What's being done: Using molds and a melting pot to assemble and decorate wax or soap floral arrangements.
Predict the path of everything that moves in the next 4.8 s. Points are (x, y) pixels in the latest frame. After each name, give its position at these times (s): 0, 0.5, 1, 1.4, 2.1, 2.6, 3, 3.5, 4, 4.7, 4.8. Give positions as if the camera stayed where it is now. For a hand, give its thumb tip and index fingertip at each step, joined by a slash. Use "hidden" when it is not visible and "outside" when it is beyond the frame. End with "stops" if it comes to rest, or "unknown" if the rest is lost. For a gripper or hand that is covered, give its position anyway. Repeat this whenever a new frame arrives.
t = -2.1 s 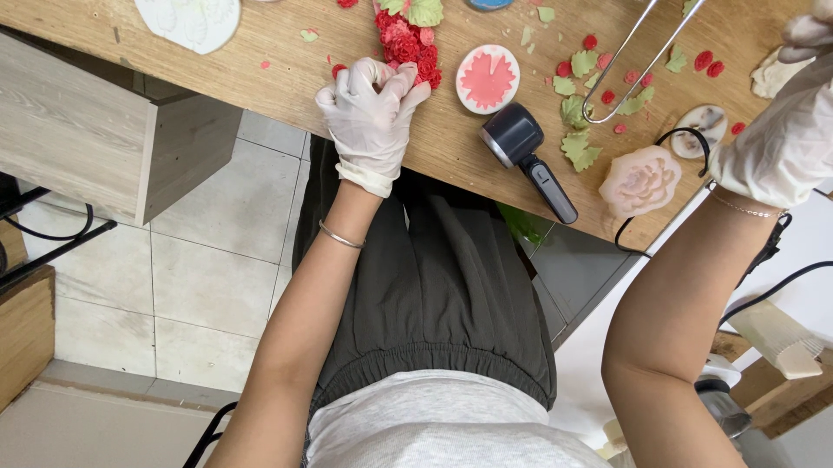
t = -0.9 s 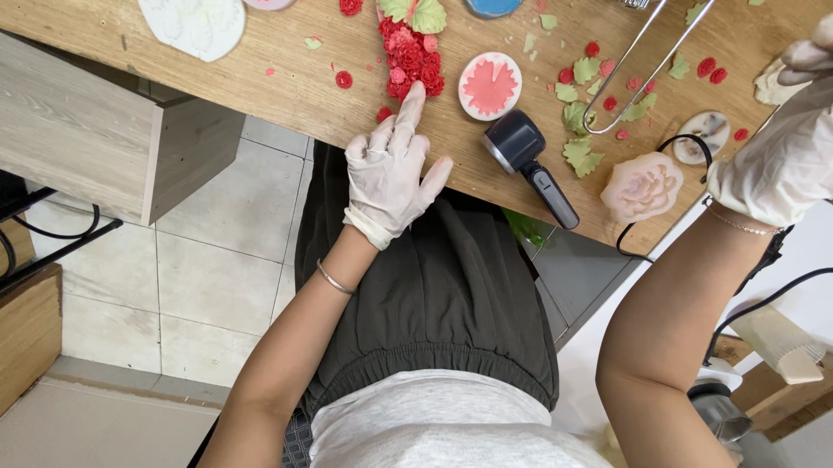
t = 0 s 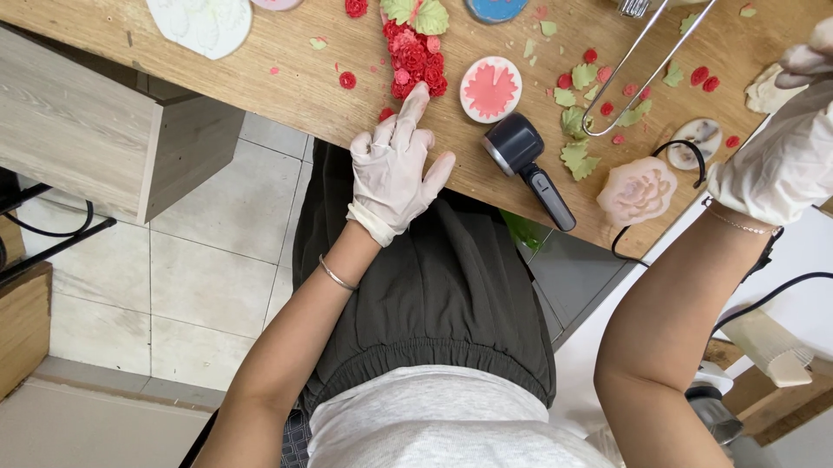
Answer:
small red wax rose: (348, 81) (348, 81) (329, 57) (328, 73) (399, 131) (472, 187) (515, 228) (495, 231) (430, 210) (361, 132) (361, 130)
long gold spoon: hidden outside outside outside outside (718, 56) stops
left hand: (448, 160)/(424, 147) (361, 96)/(336, 65) (325, 49)/(339, 55) (306, 73)/(324, 51) (386, 142)/(405, 101) (479, 195)/(483, 142) (514, 221)/(533, 196) (498, 238)/(499, 205) (430, 221)/(433, 194) (383, 134)/(368, 117) (384, 133)/(369, 115)
right hand: outside/(808, 66) outside/(809, 72) outside/(800, 76) outside/(813, 70) outside (785, 148)/outside (516, 225)/(537, 210) (604, 255)/(642, 227) (453, 206)/(444, 199) (425, 182)/(414, 179) (427, 191)/(416, 187)

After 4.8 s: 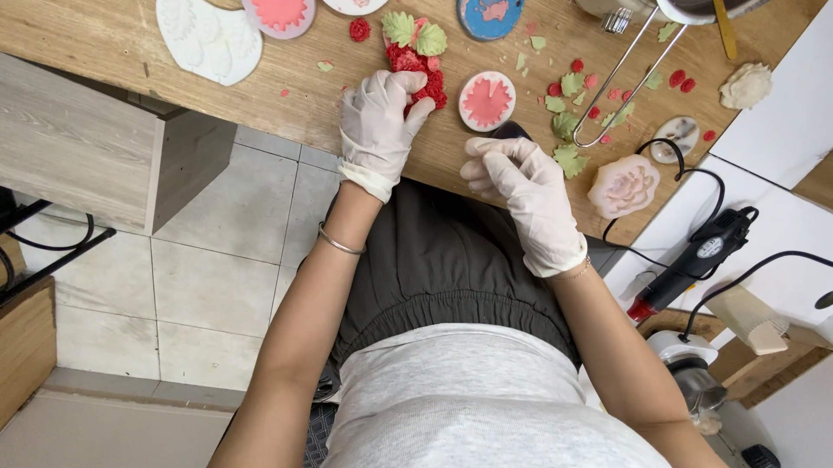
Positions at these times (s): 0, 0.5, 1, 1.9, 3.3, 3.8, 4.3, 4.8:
small red wax rose: (411, 97) (410, 94) hidden hidden hidden hidden (364, 96) (476, 105)
long gold spoon: (725, 26) (725, 26) (725, 26) (725, 26) (725, 26) (725, 26) (725, 26) outside
left hand: (431, 102)/(419, 82) (420, 112)/(406, 78) (404, 92)/(398, 89) (410, 90)/(401, 84) (427, 90)/(397, 81) (418, 87)/(395, 82) (343, 87)/(368, 83) (448, 96)/(476, 69)
right hand: (491, 153)/(475, 152) (539, 164)/(525, 155) (434, 109)/(438, 96) (424, 84)/(432, 79) (493, 155)/(490, 147) (544, 148)/(539, 138) (806, 82)/outside (803, 30)/outside

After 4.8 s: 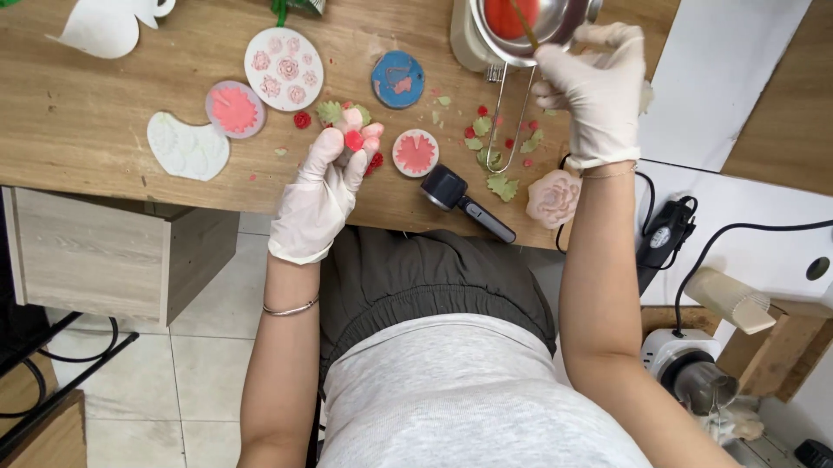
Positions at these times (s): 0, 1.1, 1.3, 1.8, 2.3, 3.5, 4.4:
small red wax rose: (353, 139) hidden hidden hidden (464, 80) (498, 71) (380, 76)
long gold spoon: (523, 22) (589, 8) (586, 18) (581, 17) (593, 19) (589, 41) hidden
steel melting pot with wire handle: (531, 18) (534, 10) (537, 14) (546, 12) stops
left hand: (326, 136)/(346, 114) (532, 156)/(536, 147) (531, 157)/(531, 148) (527, 147)/(535, 133) (438, 75)/(485, 53) (469, 74)/(506, 56) (358, 77)/(388, 52)
right hand: (559, 39)/(589, 33) outside outside/(649, 0) (696, 2)/(654, 9) outside/(683, 16) (730, 17)/(672, 38) outside

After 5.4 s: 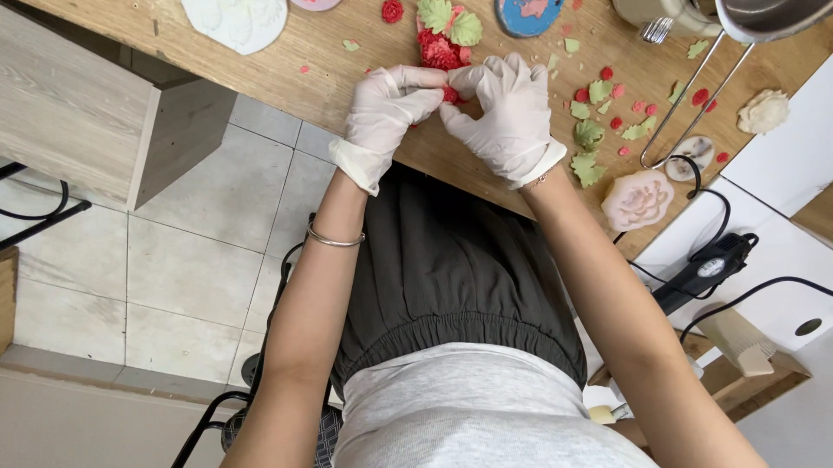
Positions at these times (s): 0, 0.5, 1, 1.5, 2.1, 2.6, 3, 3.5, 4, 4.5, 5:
left hand: (438, 93)/(443, 77) (422, 91)/(405, 65) (446, 77)/(417, 50) (451, 75)/(416, 46) (452, 77)/(415, 45) (453, 82)/(418, 46) (452, 81)/(419, 47) (439, 93)/(415, 49) (440, 99)/(420, 53) (440, 95)/(421, 56) (427, 70)/(412, 44)
right hand: (446, 105)/(456, 84) (451, 88)/(469, 74) (471, 85)/(485, 54) (483, 94)/(490, 79) (450, 93)/(471, 93) (451, 93)/(470, 94) (451, 93)/(470, 94) (461, 92)/(480, 84) (460, 87)/(480, 38) (452, 88)/(476, 45) (478, 68)/(494, 33)

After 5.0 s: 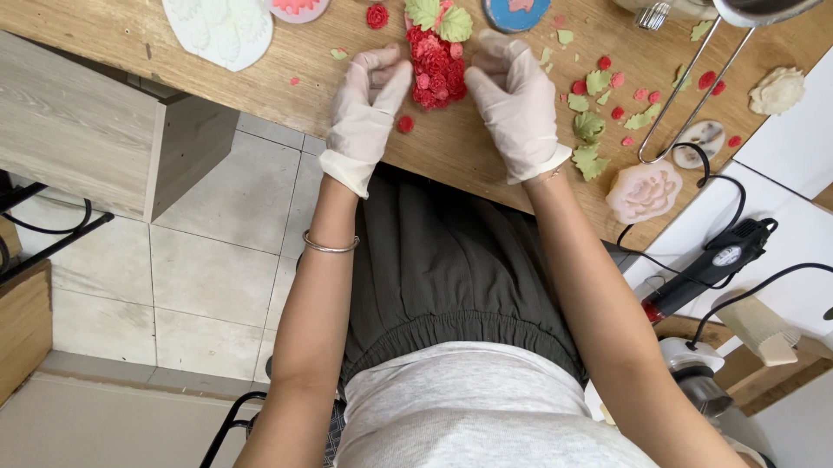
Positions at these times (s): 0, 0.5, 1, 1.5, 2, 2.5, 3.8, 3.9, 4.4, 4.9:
red wax flower bouquet with green leaves: (437, 55) (435, 59) (444, 72) (570, 101) (608, 84) (641, 69) (745, 19) (754, 20) (772, 20) (761, 16)
left hand: (413, 79)/(397, 54) (371, 29)/(398, 37) (428, 22)/(443, 9) (613, 116)/(647, 63) (674, 139)/(687, 33) (728, 138)/(739, 18) outside outside outside outside
right hand: (463, 75)/(478, 38) (482, 44)/(480, 15) (515, 37)/(505, 16) outside outside outside outside outside outside outside

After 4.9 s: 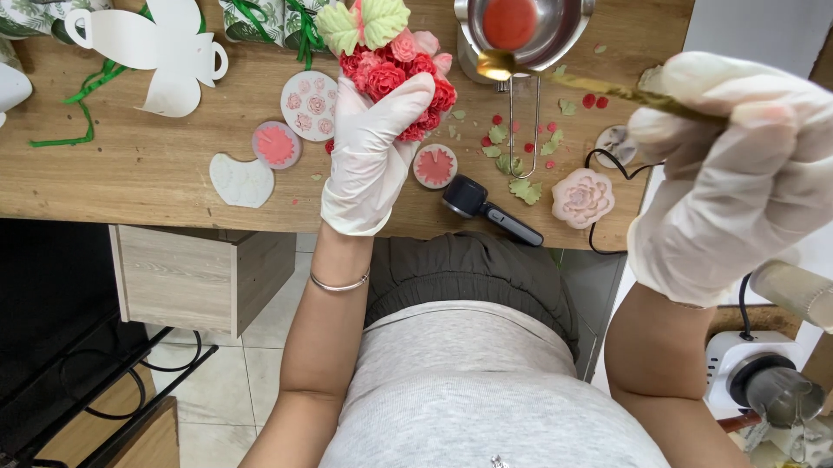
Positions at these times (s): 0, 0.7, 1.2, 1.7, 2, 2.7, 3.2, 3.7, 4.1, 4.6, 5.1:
red wax flower bouquet with green leaves: (392, 69) (386, 69) (388, 69) (394, 71) (391, 70) (380, 77) (360, 73) (374, 62) (376, 64) (372, 60) (369, 56)
long gold spoon: (592, 86) (577, 88) (533, 112) (519, 105) (516, 113) (563, 20) (552, 27) (520, 90) (501, 97) (499, 97) (590, 87)
left hand: (419, 87)/(397, 28) (414, 90)/(395, 33) (415, 87)/(398, 34) (416, 89)/(403, 39) (414, 84)/(403, 38) (386, 100)/(378, 44) (361, 75)/(357, 45) (382, 63)/(383, 38) (385, 65)/(391, 46) (390, 73)/(396, 57) (385, 71)/(388, 50)
right hand: (762, 135)/(707, 120) (730, 102)/(676, 116) (636, 148)/(612, 131) (613, 136)/(595, 130) (601, 148)/(587, 138) outside/(606, 3) (654, 8)/(623, 17) (669, 91)/(623, 98) (631, 86)/(588, 90) (629, 91)/(584, 90) (763, 99)/(709, 110)

